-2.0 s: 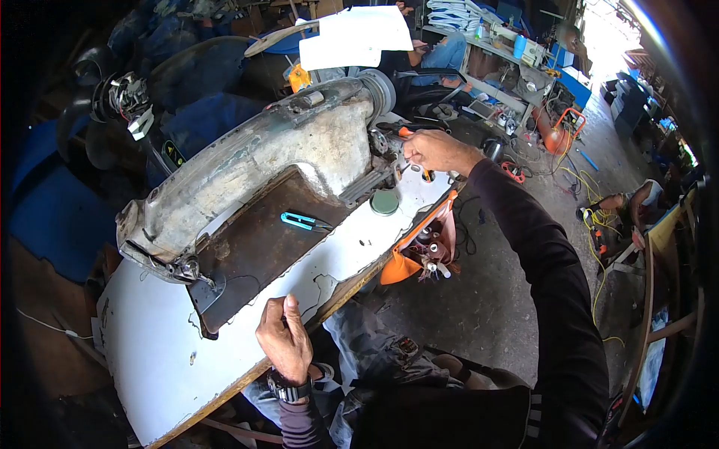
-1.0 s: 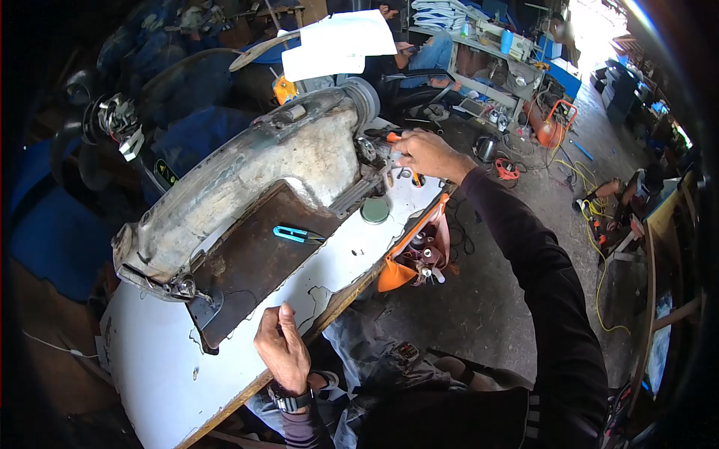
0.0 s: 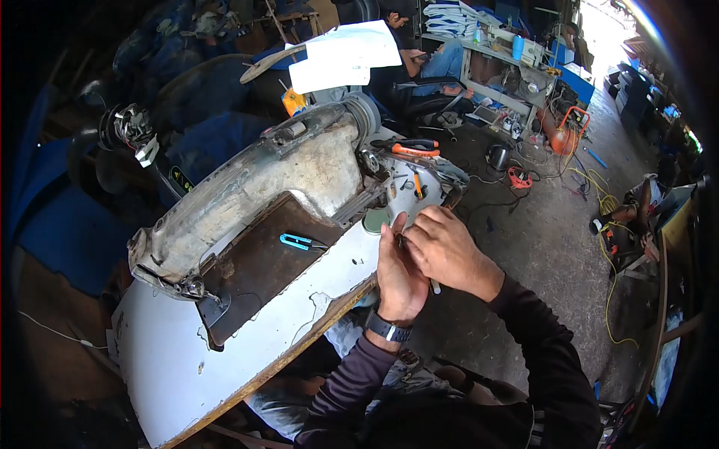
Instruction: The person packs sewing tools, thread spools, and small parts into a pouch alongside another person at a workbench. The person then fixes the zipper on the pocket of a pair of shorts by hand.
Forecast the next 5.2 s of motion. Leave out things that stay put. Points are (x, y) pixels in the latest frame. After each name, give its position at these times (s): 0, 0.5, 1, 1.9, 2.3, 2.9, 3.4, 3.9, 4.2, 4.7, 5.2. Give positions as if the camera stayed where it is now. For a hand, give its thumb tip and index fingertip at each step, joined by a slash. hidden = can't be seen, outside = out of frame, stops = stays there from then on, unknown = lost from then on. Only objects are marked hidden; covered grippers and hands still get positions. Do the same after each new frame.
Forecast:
small metal zipper slider: (401, 239) (422, 275) (396, 313) outside (282, 426) (288, 411) hidden hidden hidden hidden hidden
left hand: (381, 227)/(409, 217) (386, 254)/(421, 244) (369, 264)/(402, 243) outside outside (294, 422)/(296, 414) (195, 377)/(191, 367) (244, 442)/(242, 434) (325, 448)/(328, 446) (340, 431)/(341, 420) (317, 440)/(319, 440)
right hand: (412, 246)/(412, 235) (412, 163)/(418, 159) (423, 273)/(419, 267) (373, 360)/(375, 358) (298, 362)/(293, 358) (217, 298)/(219, 293) (249, 337)/(246, 328) (299, 422)/(299, 420) (299, 440)/(299, 438) (313, 445)/(314, 440) (314, 440)/(312, 435)

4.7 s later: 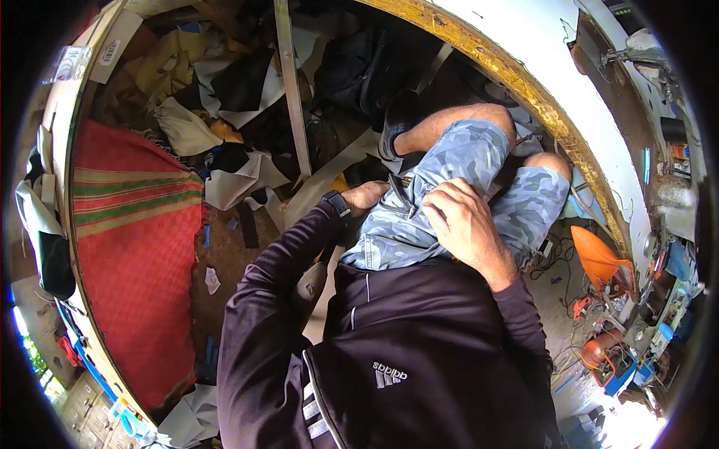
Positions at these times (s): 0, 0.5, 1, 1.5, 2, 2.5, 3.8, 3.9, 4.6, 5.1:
left hand: (392, 202)/(401, 195) (376, 182)/(378, 185) (395, 200)/(398, 205) (382, 189)/(382, 190) (381, 190)/(383, 194) (380, 190)/(382, 191) (383, 199)/(380, 194) (384, 198)/(380, 191) (379, 191)/(376, 191) (379, 195)/(376, 183)
right hand: (426, 210)/(432, 207) (432, 207)/(435, 199) (456, 253)/(464, 253) (449, 190)/(450, 190) (390, 204)/(398, 203) (390, 202)/(398, 200) (398, 189)/(393, 181) (397, 188)/(393, 181) (395, 185)/(392, 180) (387, 182)/(391, 179)

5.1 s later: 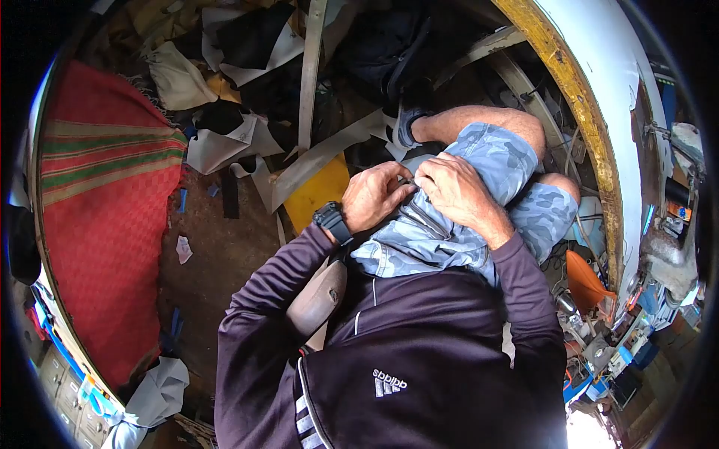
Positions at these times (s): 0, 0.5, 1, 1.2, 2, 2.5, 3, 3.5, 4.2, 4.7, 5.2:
left hand: (408, 192)/(406, 178) (400, 192)/(404, 184) (403, 177)/(411, 193) (402, 176)/(407, 186) (408, 161)/(399, 175) (409, 166)/(397, 179) (399, 153)/(400, 169) (410, 162)/(409, 163) (412, 145)/(419, 149) (409, 149)/(402, 159) (408, 148)/(398, 159)
right hand: (423, 182)/(424, 178) (423, 184)/(422, 177) (426, 173)/(425, 169) (426, 171)/(422, 166) (426, 172)/(425, 167) (425, 172)/(423, 166) (421, 171)/(424, 170) (430, 212)/(430, 201) (388, 170)/(391, 154) (411, 170)/(406, 168) (398, 172)/(395, 159)

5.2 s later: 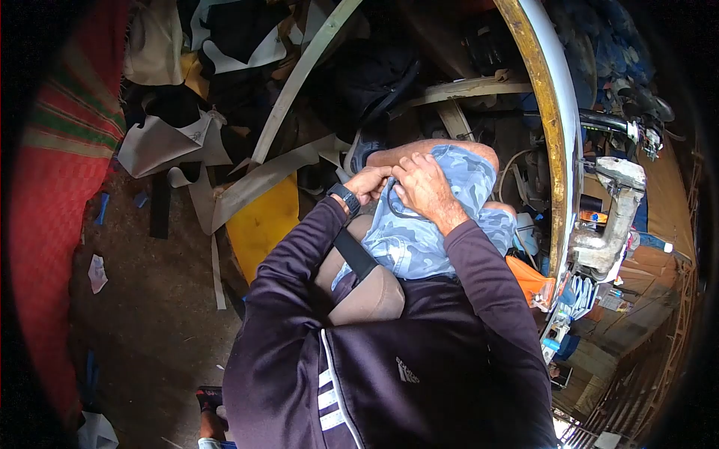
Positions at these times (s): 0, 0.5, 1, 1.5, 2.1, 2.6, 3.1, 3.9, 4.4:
left hand: (395, 169)/(387, 178) (398, 177)/(389, 181) (398, 174)/(395, 183) (397, 172)/(393, 179) (396, 173)/(392, 180) (398, 172)/(393, 180) (393, 176)/(397, 182) (386, 216)/(406, 205) (391, 206)/(394, 195)
right hand: (398, 187)/(397, 175) (395, 187)/(393, 177) (401, 185)/(400, 178) (401, 183)/(400, 173) (398, 194)/(397, 180) (435, 197)/(438, 186) (392, 202)/(389, 195) (430, 209)/(432, 201) (407, 208)/(403, 196)

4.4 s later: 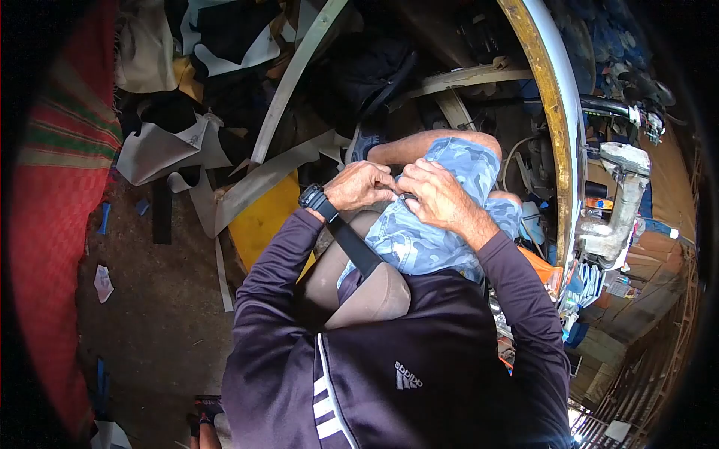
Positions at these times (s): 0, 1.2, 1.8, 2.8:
left hand: (393, 200)/(396, 189) (395, 200)/(394, 190) (393, 200)/(391, 188) (401, 214)/(407, 201)
right hand: (409, 202)/(405, 190) (410, 203)/(403, 192) (406, 207)/(400, 197) (435, 216)/(439, 208)

